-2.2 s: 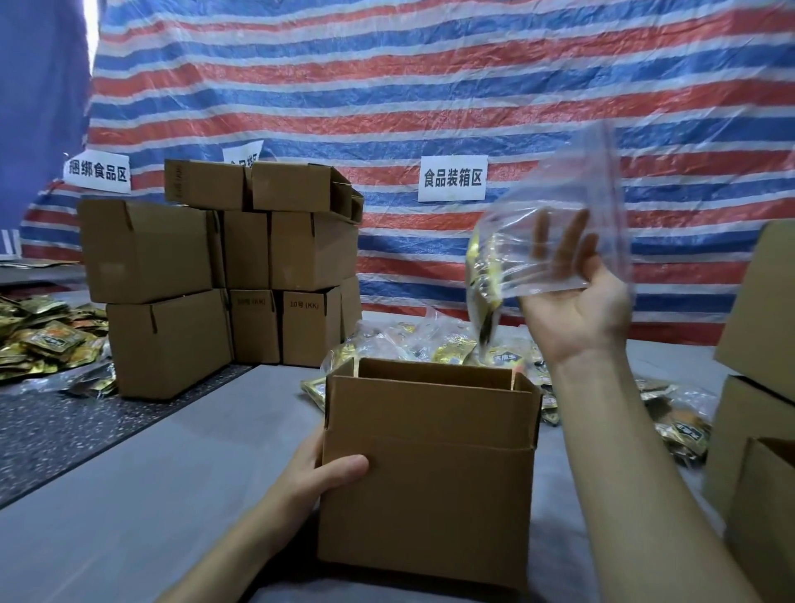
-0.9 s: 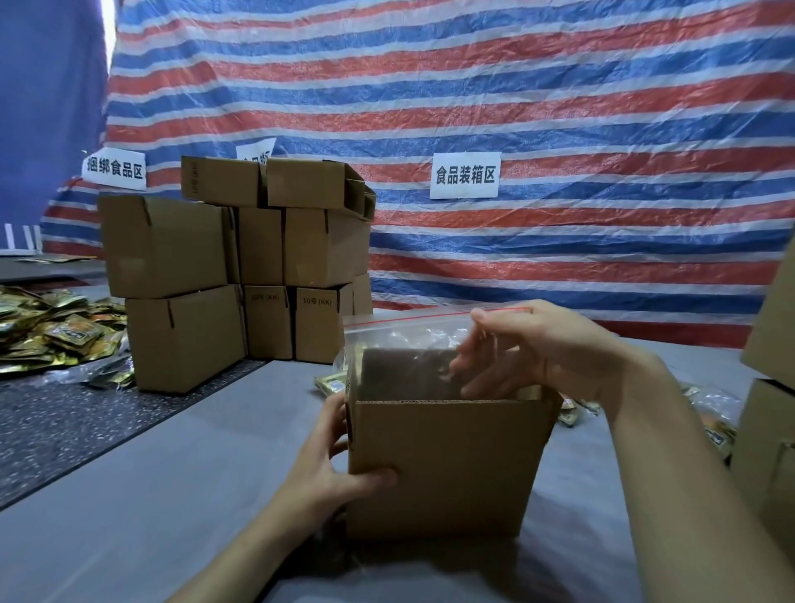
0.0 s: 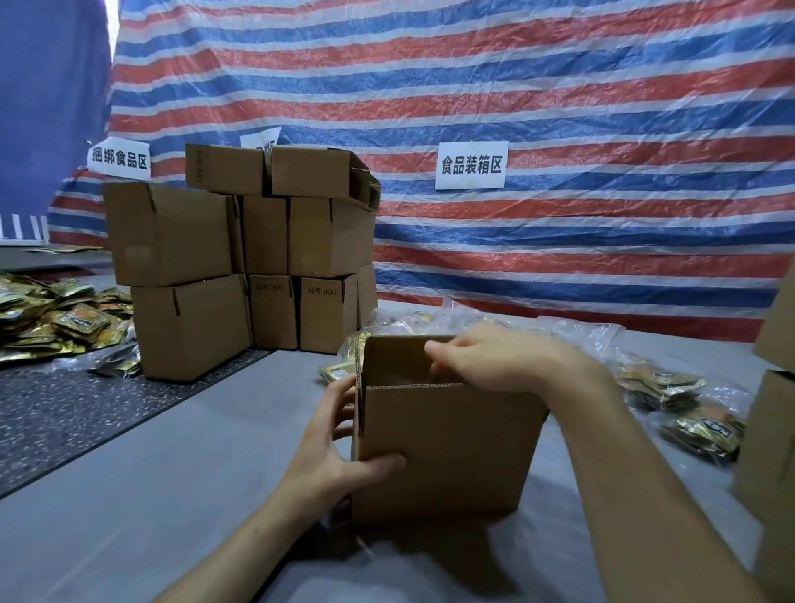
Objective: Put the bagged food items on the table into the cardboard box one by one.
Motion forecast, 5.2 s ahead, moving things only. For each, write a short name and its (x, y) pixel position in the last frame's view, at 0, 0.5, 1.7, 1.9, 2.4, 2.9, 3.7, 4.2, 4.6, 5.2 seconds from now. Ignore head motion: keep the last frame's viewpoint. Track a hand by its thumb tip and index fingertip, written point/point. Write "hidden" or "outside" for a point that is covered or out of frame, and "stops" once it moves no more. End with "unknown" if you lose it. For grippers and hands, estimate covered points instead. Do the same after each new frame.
open cardboard box: (445, 438) (444, 440) (405, 419) (406, 417) (407, 419) (407, 419) (419, 423) (432, 430) (432, 434) (436, 437)
clear bag of gold and orange packets: hidden hidden (583, 374) (583, 374) (560, 396) (539, 388) (538, 373) (517, 252) (445, 322) (423, 342)
left hand: (404, 464)/(374, 381) (403, 466)/(373, 376) (366, 422)/(344, 374) (365, 423)/(344, 374) (367, 424)/(345, 374) (368, 424)/(346, 375) (381, 438)/(356, 374) (395, 447)/(365, 371) (395, 451)/(365, 377) (394, 453)/(371, 378)
right hand: (420, 339)/(424, 369) (409, 356)/(417, 376) (548, 384)/(540, 394) (559, 395)/(550, 389) (575, 362)/(592, 375) (550, 366)/(546, 366) (551, 313)/(551, 316) (603, 192)/(572, 200) (480, 247)/(466, 251) (436, 293)/(448, 307)

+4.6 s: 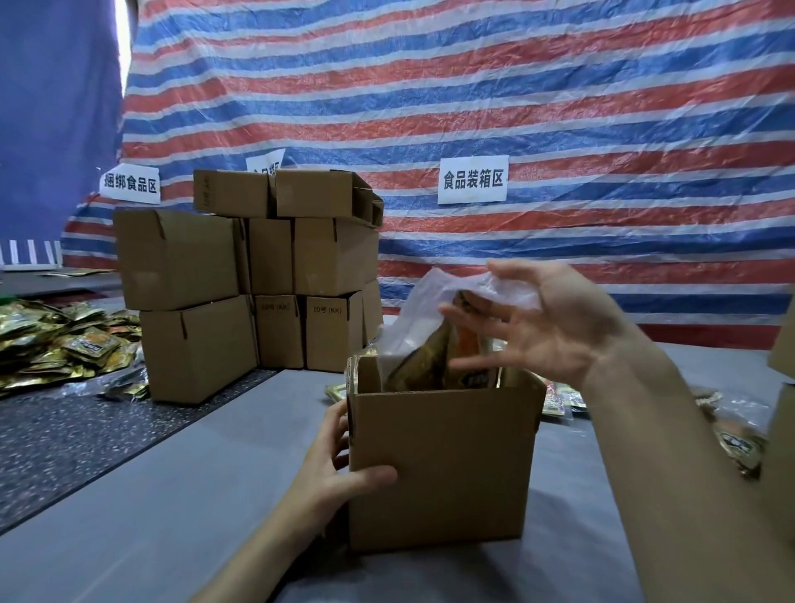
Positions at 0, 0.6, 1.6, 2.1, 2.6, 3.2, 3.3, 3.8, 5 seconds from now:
open cardboard box: (440, 458) (442, 461) (442, 467) (437, 465) (436, 467) (437, 464) (437, 463) (436, 467) (455, 467)
clear bag of gold and orange packets: (450, 342) (428, 362) (425, 358) (418, 355) (435, 370) (410, 357) (406, 359) (398, 392) (444, 385)
left hand: (402, 476)/(371, 398) (401, 479)/(376, 399) (404, 484)/(382, 404) (404, 478)/(382, 406) stops
right hand: (482, 267)/(469, 270) (439, 313)/(452, 326) (449, 340)/(454, 344) (458, 320)/(457, 366) (471, 371)/(485, 374) (409, 360)/(408, 366) (408, 362)/(413, 375) (395, 368)/(424, 399) (408, 324)/(408, 354)

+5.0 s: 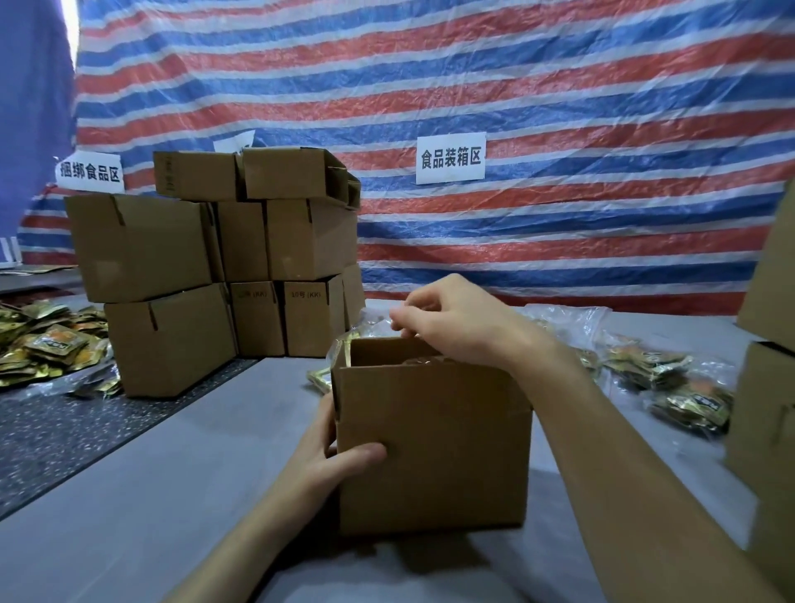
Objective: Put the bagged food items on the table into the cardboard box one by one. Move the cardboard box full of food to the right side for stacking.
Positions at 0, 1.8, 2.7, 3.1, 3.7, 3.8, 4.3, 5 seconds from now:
open cardboard box: (434, 438) (728, 407) hidden hidden (688, 350) stops
right hand: (386, 300)/(387, 331) (575, 312)/(586, 320) unknown

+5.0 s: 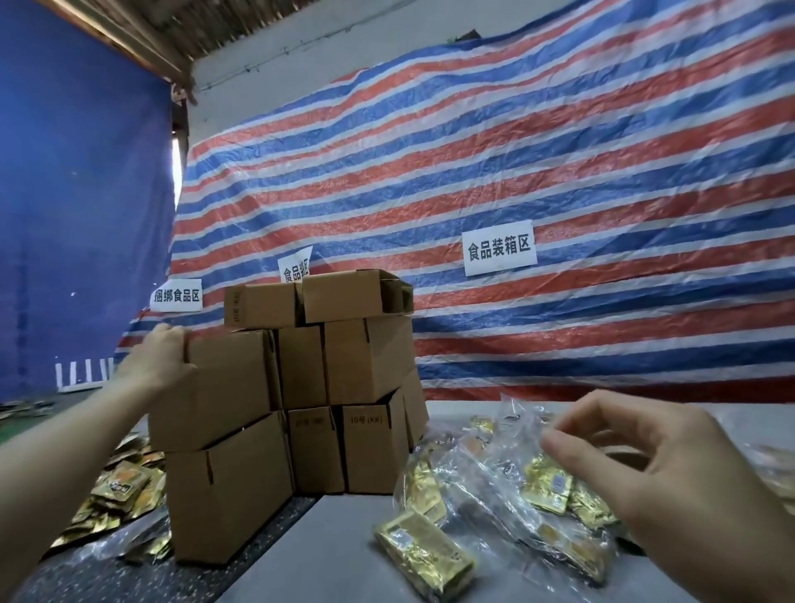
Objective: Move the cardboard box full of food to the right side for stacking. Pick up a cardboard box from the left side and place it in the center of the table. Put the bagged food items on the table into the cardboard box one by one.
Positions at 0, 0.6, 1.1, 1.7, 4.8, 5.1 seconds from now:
brown cardboard box: (211, 388) (220, 341) outside outside outside outside
clear bag of stacked gold packets: (427, 547) (427, 547) (427, 547) (427, 547) (529, 473) (569, 451)
left hand: (197, 367)/(190, 349) (196, 316)/(190, 311) (342, 482)/(339, 457) outside/(454, 562) outside outside
right hand: (533, 443)/(530, 448) (537, 431)/(543, 437) (600, 392)/(615, 405) (632, 520)/(641, 553) (552, 473)/(545, 459) (590, 414)/(572, 400)

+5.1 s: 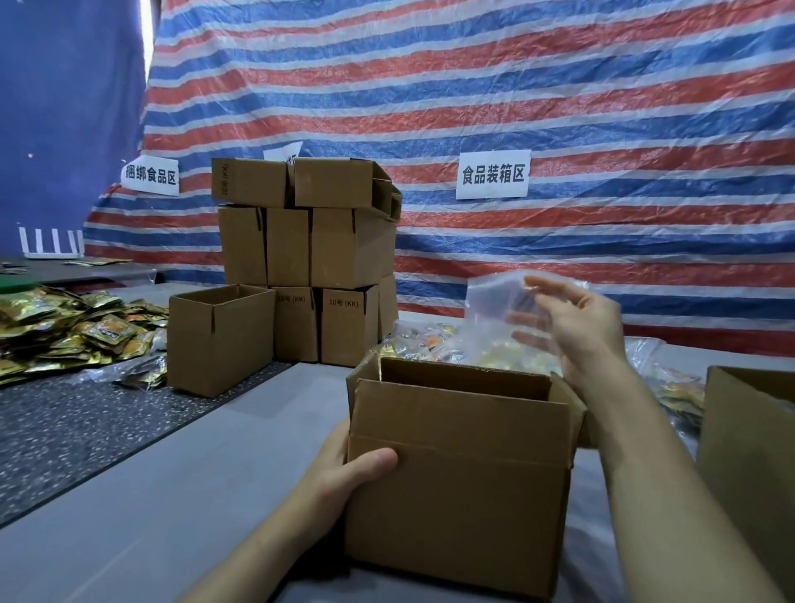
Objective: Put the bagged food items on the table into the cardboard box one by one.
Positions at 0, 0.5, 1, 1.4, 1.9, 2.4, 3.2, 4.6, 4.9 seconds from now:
brown cardboard box: (460, 472) (461, 472) (462, 477) (465, 476) (466, 475) (457, 460) (466, 477) (451, 452) (450, 451)
clear bag of stacked gold packets: (512, 333) (526, 264) (458, 312) (465, 324) (425, 339) (441, 351) (447, 381) (427, 379) hidden
left hand: (402, 450)/(401, 416) (399, 450)/(407, 414) (407, 458)/(406, 423) (410, 455)/(410, 418) (407, 463)/(400, 427) (405, 458)/(382, 409) (409, 467)/(394, 420) (408, 455)/(379, 395) (406, 458)/(380, 393)
right hand: (535, 297)/(524, 283) (614, 202)/(614, 162) (532, 221)/(521, 190) (523, 243)/(509, 216) (468, 330)/(453, 286) (486, 306)/(482, 321) (475, 366)/(453, 358) (421, 329)/(434, 372) (412, 349)/(430, 375)

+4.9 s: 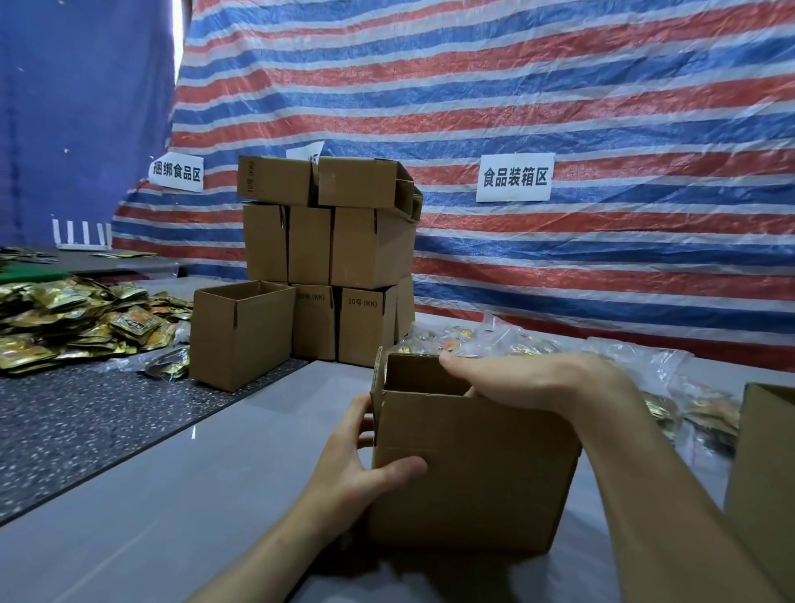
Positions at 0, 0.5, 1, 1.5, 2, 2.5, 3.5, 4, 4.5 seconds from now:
brown cardboard box: (472, 458) (465, 452) (454, 451) (451, 453) (449, 453) (448, 452) (466, 459) (477, 470) (487, 482)
clear bag of loose gold packets: hidden hidden hidden hidden (579, 418) (621, 460) (598, 364) (569, 337) (531, 302)
left hand: (429, 463)/(401, 395) (419, 449)/(397, 399) (415, 447)/(396, 397) (415, 452)/(398, 405) (411, 447)/(396, 407) (400, 443)/(395, 407) (420, 446)/(407, 405) unknown
right hand: (436, 352)/(451, 379) (536, 274)/(516, 305) (535, 395)/(526, 401) (546, 402)/(524, 402) (601, 420)/(587, 420) (511, 428)/(510, 431) (638, 331)/(634, 309) unknown

